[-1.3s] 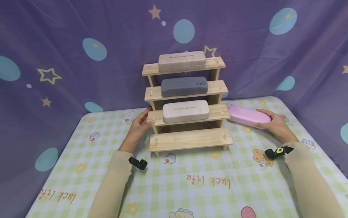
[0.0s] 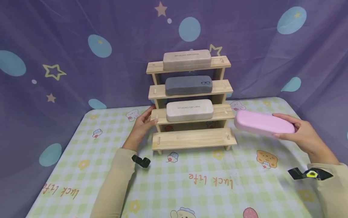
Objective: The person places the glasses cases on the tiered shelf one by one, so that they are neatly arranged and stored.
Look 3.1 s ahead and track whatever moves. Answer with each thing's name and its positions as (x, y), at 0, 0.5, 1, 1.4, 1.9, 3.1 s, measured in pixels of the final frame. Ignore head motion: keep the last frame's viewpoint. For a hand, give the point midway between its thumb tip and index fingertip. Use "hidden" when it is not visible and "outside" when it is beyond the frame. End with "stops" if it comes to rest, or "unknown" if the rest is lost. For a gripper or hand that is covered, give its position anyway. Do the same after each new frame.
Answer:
pink glasses case: (264, 124) (256, 128) (230, 137) (215, 139) (203, 137) (192, 136)
right hand: (270, 124) (263, 128) (236, 134) (220, 136) (208, 134) (197, 134)

